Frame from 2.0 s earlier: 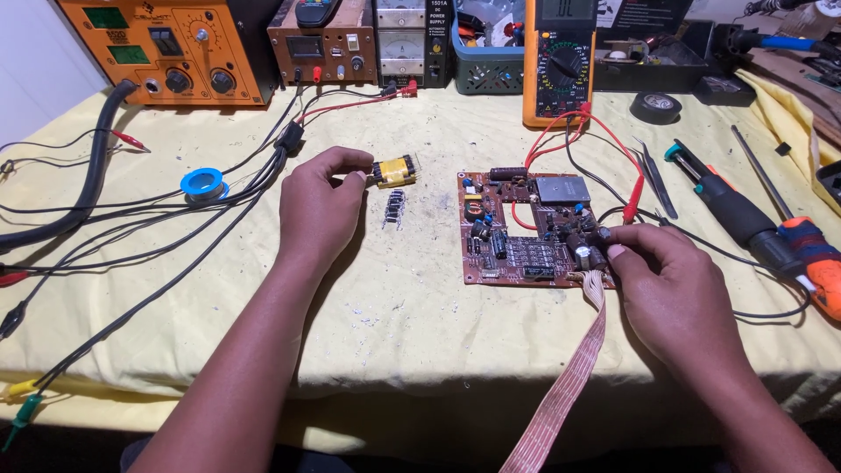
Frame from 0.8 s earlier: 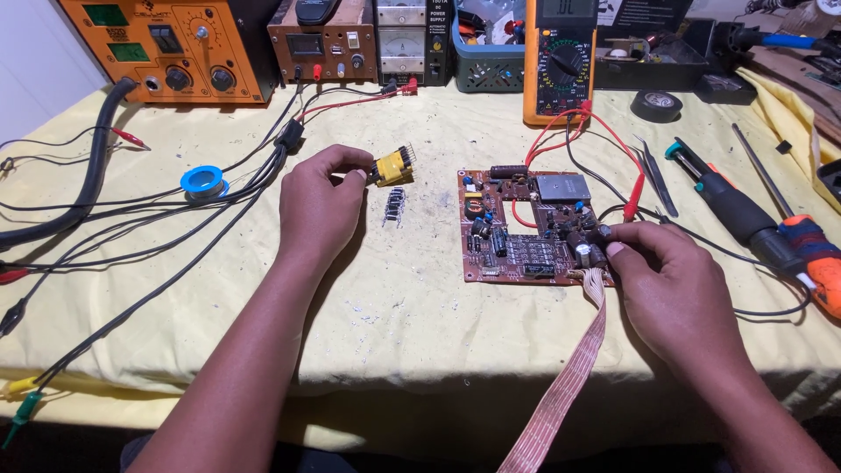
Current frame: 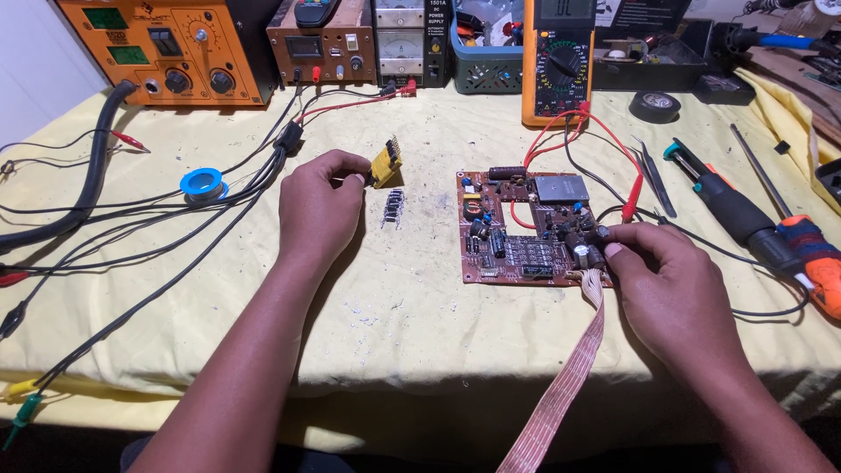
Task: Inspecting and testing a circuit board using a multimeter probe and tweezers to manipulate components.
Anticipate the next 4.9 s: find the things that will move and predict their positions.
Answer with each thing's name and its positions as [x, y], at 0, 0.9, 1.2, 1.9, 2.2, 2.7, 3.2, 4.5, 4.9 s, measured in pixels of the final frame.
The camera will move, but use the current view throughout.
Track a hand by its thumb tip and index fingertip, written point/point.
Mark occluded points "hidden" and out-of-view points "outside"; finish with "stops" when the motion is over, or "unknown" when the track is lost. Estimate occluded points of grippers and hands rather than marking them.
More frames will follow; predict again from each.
black multimeter probe: hidden hidden hidden [657, 183] [653, 181] [681, 251] hidden [672, 230] [672, 230]
left hand: [352, 176]/[372, 169] [361, 177]/[378, 162] [376, 182]/[382, 161] [374, 182]/[381, 167] [361, 176]/[374, 163] [354, 174]/[367, 160] [416, 187]/[431, 168] [480, 229]/[461, 199] [470, 231]/[456, 203]
right hand: [615, 248]/[602, 237] [616, 248]/[603, 237] [619, 249]/[603, 238] [638, 209]/[626, 200] [658, 181]/[656, 159] [658, 188]/[653, 166] [643, 196]/[640, 173] [592, 263]/[612, 224] [585, 274]/[603, 223]

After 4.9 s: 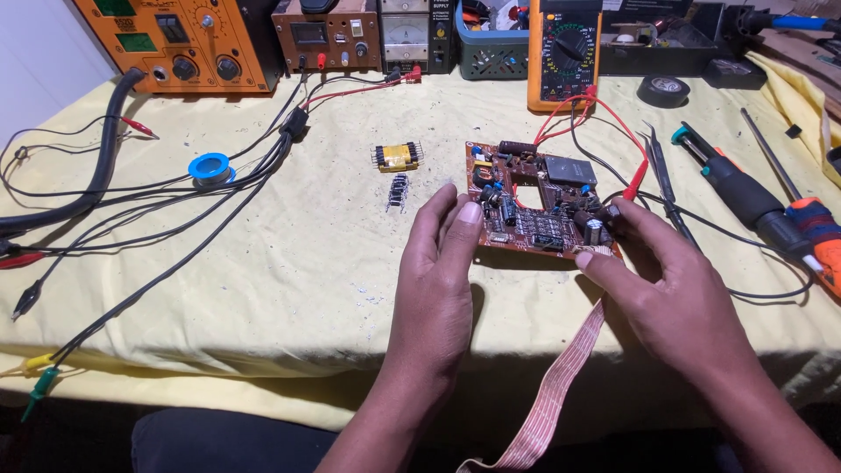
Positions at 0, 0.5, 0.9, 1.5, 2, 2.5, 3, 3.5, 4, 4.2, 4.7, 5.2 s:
left hand: [469, 209]/[457, 184] [472, 213]/[454, 184] [472, 214]/[456, 186] [472, 214]/[457, 186] [476, 215]/[458, 186] [478, 217]/[460, 187] [479, 220]/[459, 187] [483, 222]/[467, 188] [487, 225]/[478, 189] [490, 228]/[476, 191] stops

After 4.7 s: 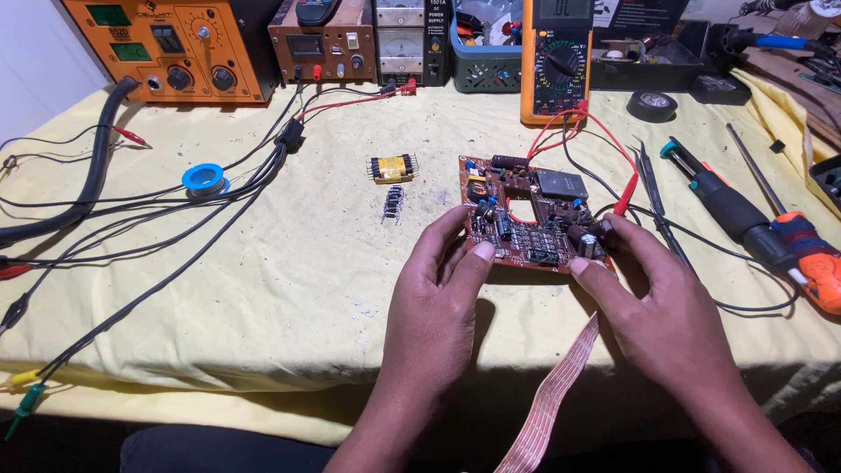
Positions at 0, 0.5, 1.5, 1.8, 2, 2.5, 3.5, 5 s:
left hand: [485, 246]/[477, 206] [483, 246]/[477, 206] [488, 251]/[479, 209] [487, 251]/[479, 208] [487, 252]/[480, 210] [488, 253]/[481, 211] [489, 252]/[480, 212] [488, 234]/[455, 198]

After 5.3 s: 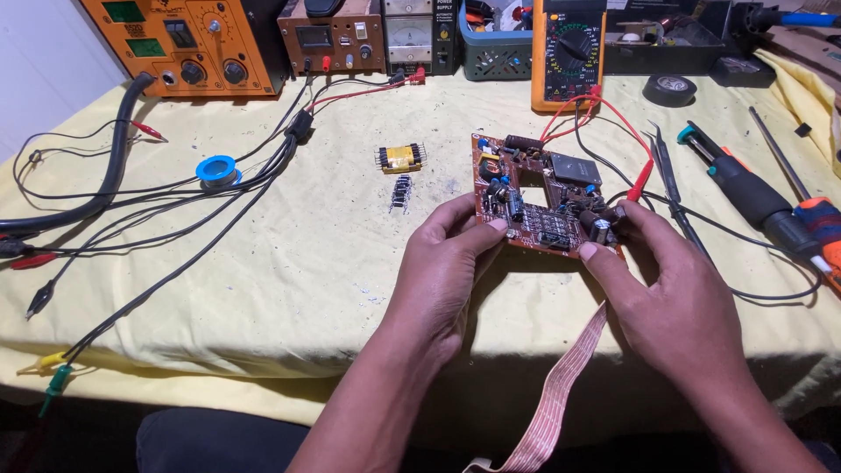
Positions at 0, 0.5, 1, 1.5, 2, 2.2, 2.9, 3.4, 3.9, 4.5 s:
brown circuit board with ribbon cable: [545, 197] [544, 199] [545, 200] [547, 189] [554, 171] [556, 168] stops
left hand: [503, 225]/[499, 191] [494, 232]/[494, 197] [501, 230]/[493, 197] [493, 230]/[487, 188] [491, 233]/[487, 182] [489, 235]/[487, 182] [490, 235]/[484, 185] stops
right hand: [592, 249]/[617, 208] [589, 249]/[615, 209] [590, 250]/[615, 207] [586, 251]/[616, 207] [578, 255]/[632, 184] [581, 253]/[638, 176] [584, 252]/[643, 179] stops

